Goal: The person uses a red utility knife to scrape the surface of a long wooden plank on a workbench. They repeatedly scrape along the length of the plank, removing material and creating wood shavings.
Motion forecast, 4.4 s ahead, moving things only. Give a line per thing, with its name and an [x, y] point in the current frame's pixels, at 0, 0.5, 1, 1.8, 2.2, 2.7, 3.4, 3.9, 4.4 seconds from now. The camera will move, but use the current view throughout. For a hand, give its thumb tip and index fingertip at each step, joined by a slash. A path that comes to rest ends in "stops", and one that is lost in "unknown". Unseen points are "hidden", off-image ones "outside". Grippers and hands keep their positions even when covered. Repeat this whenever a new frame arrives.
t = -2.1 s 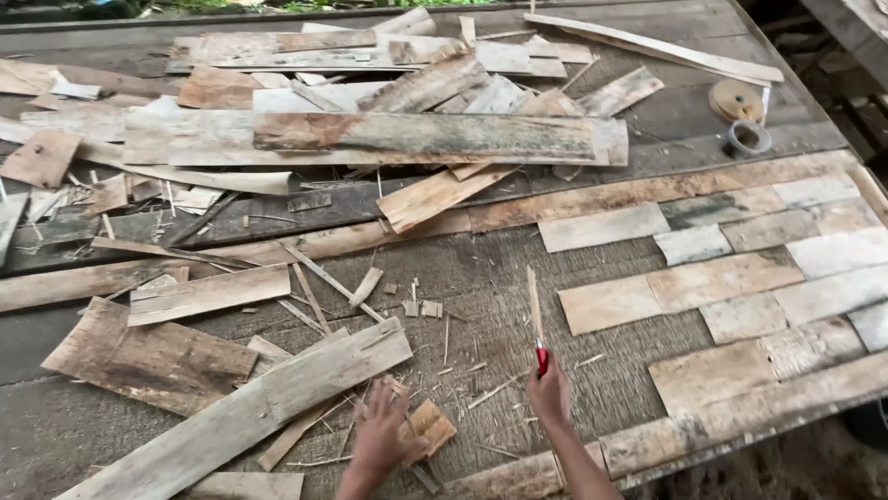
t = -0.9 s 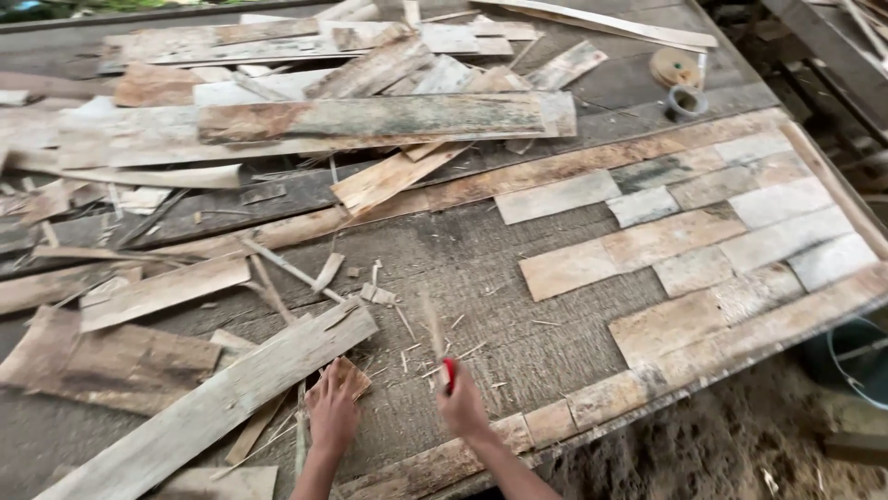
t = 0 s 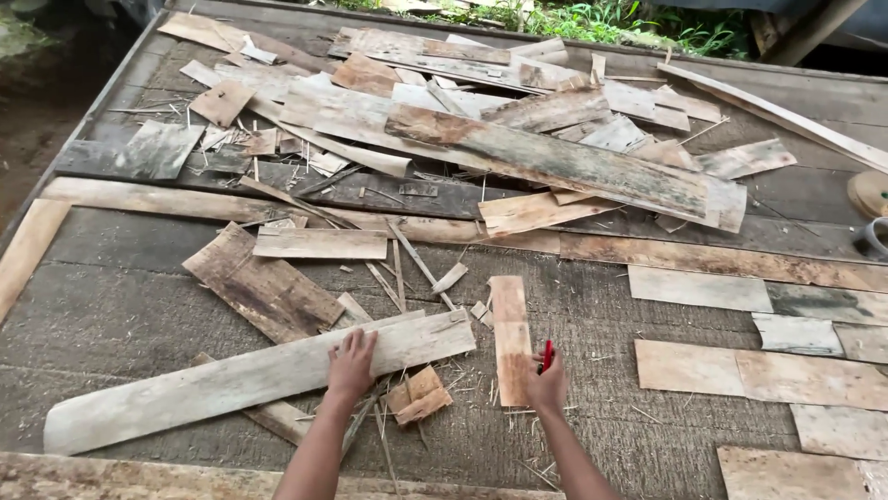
red utility knife: [547, 356] [497, 325] [576, 385] [783, 425] [792, 386] [819, 372] [820, 439] [813, 419] [800, 429]
short orange-brown wood strip: [512, 340] [490, 332] stops
short pale wood piece: [405, 343] [399, 325] [476, 390] [670, 403] [690, 366] [703, 347] [734, 415] [723, 422] [720, 422]
left hand: [371, 378]/[375, 338] [360, 357]/[360, 350] [432, 395]/[435, 374] [617, 397]/[595, 372] [637, 356]/[624, 342] [695, 373]/[720, 342] [708, 403]/[685, 379] [675, 421]/[657, 410] [670, 427]/[659, 413]
right hand: [527, 367]/[536, 355] [474, 324]/[484, 321] [551, 368]/[571, 379] [760, 421]/[760, 417] [771, 382]/[768, 381] [798, 367]/[794, 367] [800, 433]/[801, 425] [800, 425]/[800, 423] [794, 442]/[788, 436]

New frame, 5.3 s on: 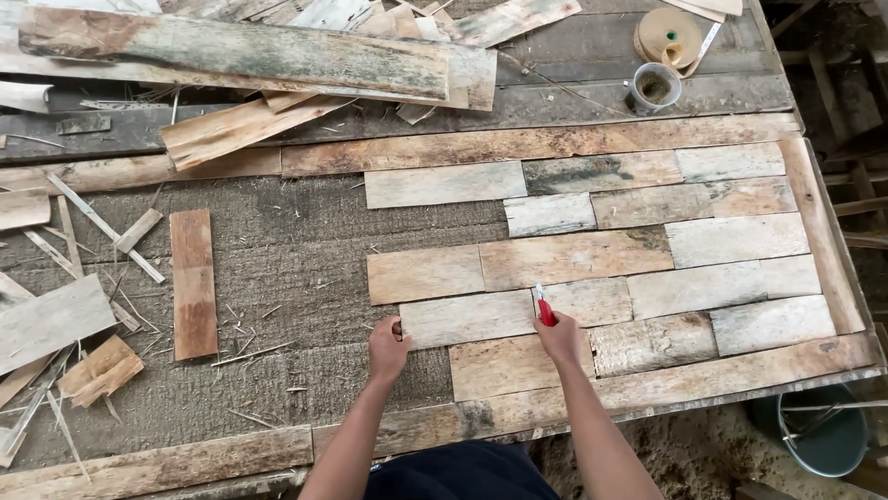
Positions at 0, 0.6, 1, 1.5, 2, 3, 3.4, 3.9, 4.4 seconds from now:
red utility knife: [545, 311] [543, 310] [543, 309] [535, 300] [539, 316] [508, 305] [377, 314] [211, 315] [169, 315]
short orange-brown wood strip: [193, 283] [193, 283] [193, 283] [193, 283] [193, 283] [193, 283] [193, 283] [202, 272] [169, 275]
long pale wooden plank: [49, 322] [49, 322] [49, 322] [49, 322] [49, 322] [49, 322] [49, 322] [49, 322] outside
left hand: [409, 338]/[398, 321] [407, 336]/[397, 313] [408, 330]/[396, 313] [417, 278]/[422, 250] [428, 286]/[434, 254] [394, 296]/[388, 274] [205, 363]/[193, 340] [9, 380]/[0, 342] [31, 356]/[45, 327]
right hand: [533, 323]/[538, 318] [530, 321]/[537, 317] [527, 321]/[535, 318] [521, 304]/[526, 303] [527, 319]/[528, 321] [498, 308]/[492, 314] [369, 328]/[373, 329] [187, 332]/[233, 302] [153, 318]/[167, 317]

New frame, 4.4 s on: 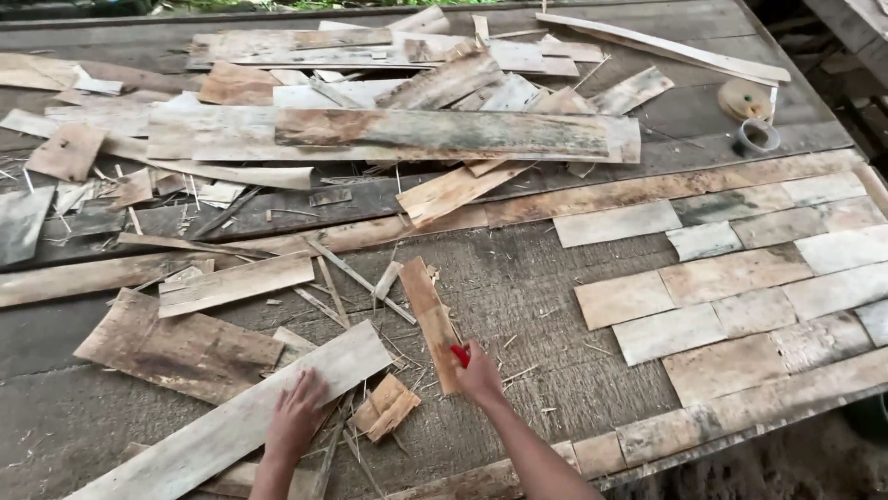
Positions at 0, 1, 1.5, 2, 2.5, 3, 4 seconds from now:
red utility knife: [459, 354] [392, 332] [468, 328] [528, 345] [604, 331] [688, 274] [690, 245]
short orange-brown wood strip: [433, 322] [180, 320] stops
long pale wooden plank: [229, 426] [181, 452] [240, 443] [310, 423] [417, 370] [541, 304] [561, 258]
left hand: [319, 410]/[329, 381] [281, 431]/[277, 398] [326, 376]/[333, 367] [414, 418]/[401, 357] [467, 402]/[458, 329] [570, 329]/[552, 276] [572, 286]/[564, 242]
right hand: [449, 358]/[455, 357] [377, 358]/[380, 345] [442, 333]/[450, 326] [505, 348]/[511, 349] [581, 332]/[581, 336] [668, 274]/[668, 271] [676, 256]/[673, 253]

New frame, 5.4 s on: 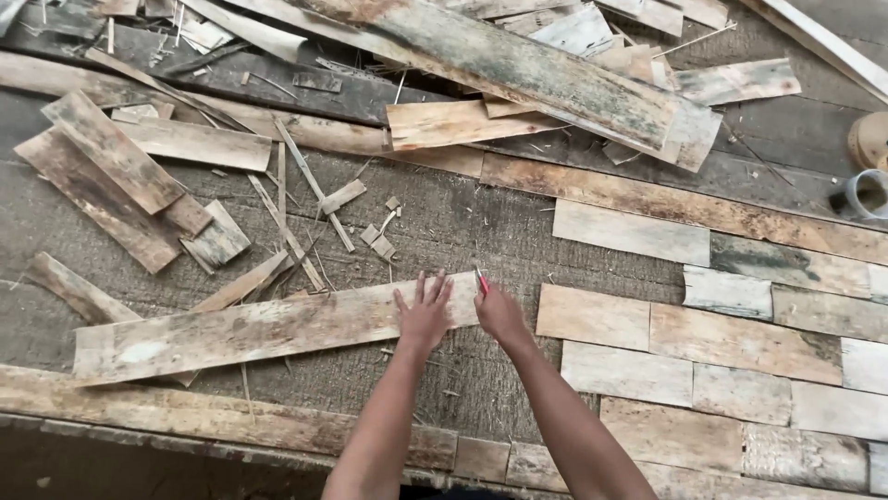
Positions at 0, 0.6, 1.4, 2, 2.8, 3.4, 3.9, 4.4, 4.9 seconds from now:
red utility knife: [483, 285] [488, 330] [478, 281] [502, 307] [455, 300] [480, 262] [466, 314] [439, 271] [420, 245]
long pale wooden plank: [277, 328] [277, 325] [275, 325] [290, 330] [350, 217] [406, 272] [446, 359] [440, 350] [449, 351]
left hand: [457, 324]/[451, 282] [453, 323]/[450, 280] [453, 333]/[450, 284] [464, 343]/[465, 287] [377, 195]/[360, 169] [332, 168]/[333, 166] [410, 332]/[407, 329] [395, 277]/[373, 250] [419, 286]/[405, 247]
right hand: [474, 301]/[480, 303] [477, 353]/[484, 353] [473, 295]/[479, 298] [476, 316]/[490, 321] [414, 316]/[428, 310] [459, 295]/[469, 284] [455, 344]/[466, 336] [433, 285]/[438, 293] [419, 257]/[429, 264]

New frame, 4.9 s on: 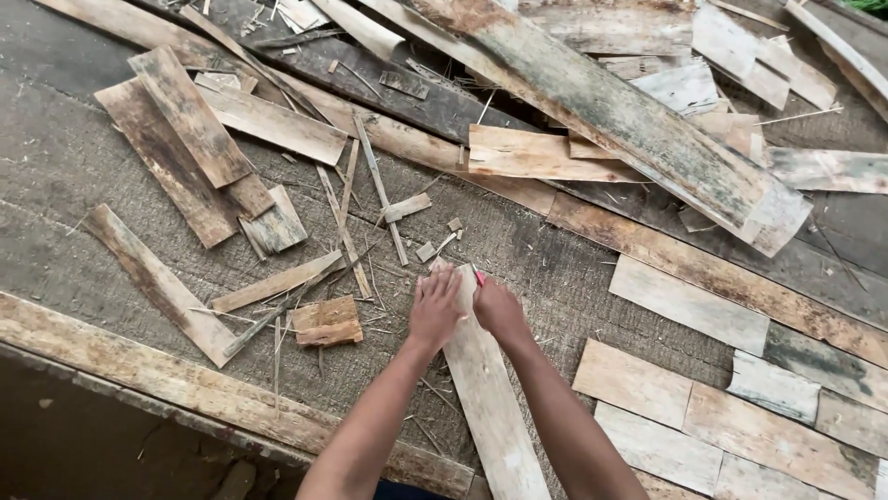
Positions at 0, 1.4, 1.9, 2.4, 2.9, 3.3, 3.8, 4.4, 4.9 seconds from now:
red utility knife: [479, 279] [475, 280] [480, 293] [488, 312] [495, 329] [506, 362] [513, 381] [512, 385] [493, 322]
long pale wooden plank: [486, 393] [487, 398] [490, 400] [490, 404] [495, 414] [496, 420] [495, 419] [493, 419] [475, 367]
long thin wood sliver: hidden hidden hidden hidden hidden [486, 312] [486, 312] [486, 312] [466, 252]
left hand: [467, 319]/[461, 276] [466, 319]/[461, 278] [464, 314]/[460, 277] [462, 315]/[460, 276] [474, 337]/[466, 296] [475, 334]/[466, 294] [474, 336]/[454, 302] [467, 387]/[453, 367] [444, 328]/[427, 300]
right hand: [477, 293]/[482, 300] [475, 293]/[479, 299] [481, 308]/[483, 315] [487, 329]/[491, 336] [494, 344]/[497, 348] [504, 376]/[507, 382] [509, 397]/[512, 400] [499, 413]/[516, 395] [476, 350]/[491, 339]

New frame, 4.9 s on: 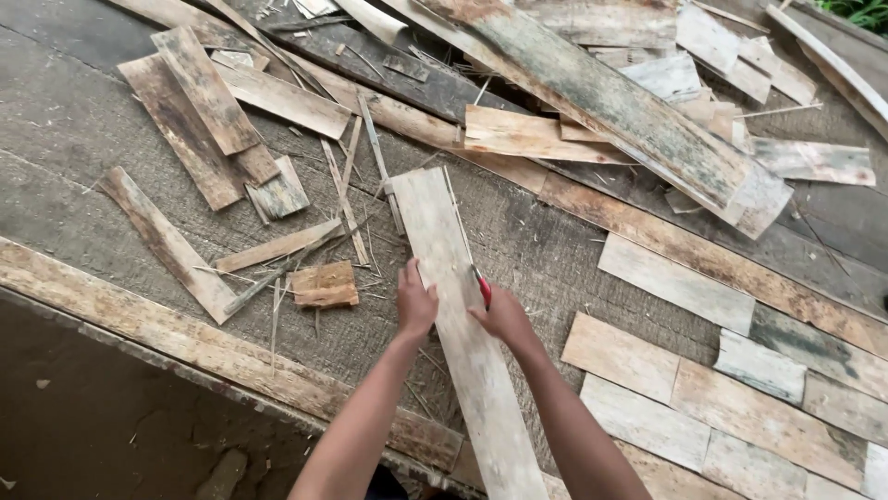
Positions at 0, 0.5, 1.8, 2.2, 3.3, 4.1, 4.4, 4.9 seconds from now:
red utility knife: [483, 289] [460, 261] [479, 325] [478, 323] [515, 442] [513, 392] [502, 365] [536, 293]
long pale wooden plank: [465, 331] [449, 322] [453, 334] [453, 336] [459, 344] [443, 336] [388, 259] [391, 225]
long thin wood sliver: [459, 222] [451, 229] [451, 229] [451, 229] [451, 229] [451, 229] [465, 284] [512, 174]
left hand: [436, 291]/[419, 263] [448, 292]/[443, 255] [457, 319]/[454, 276] [464, 335]/[460, 295] [466, 334]/[456, 295] [433, 372]/[431, 365] [386, 311]/[381, 302] [380, 253]/[373, 246]
right hand: [466, 315]/[481, 307] [456, 274]/[460, 283] [473, 334]/[477, 339] [473, 335]/[476, 342] [514, 450]/[513, 461] [499, 408]/[503, 407] [488, 384]/[495, 381] [511, 296]/[523, 303]

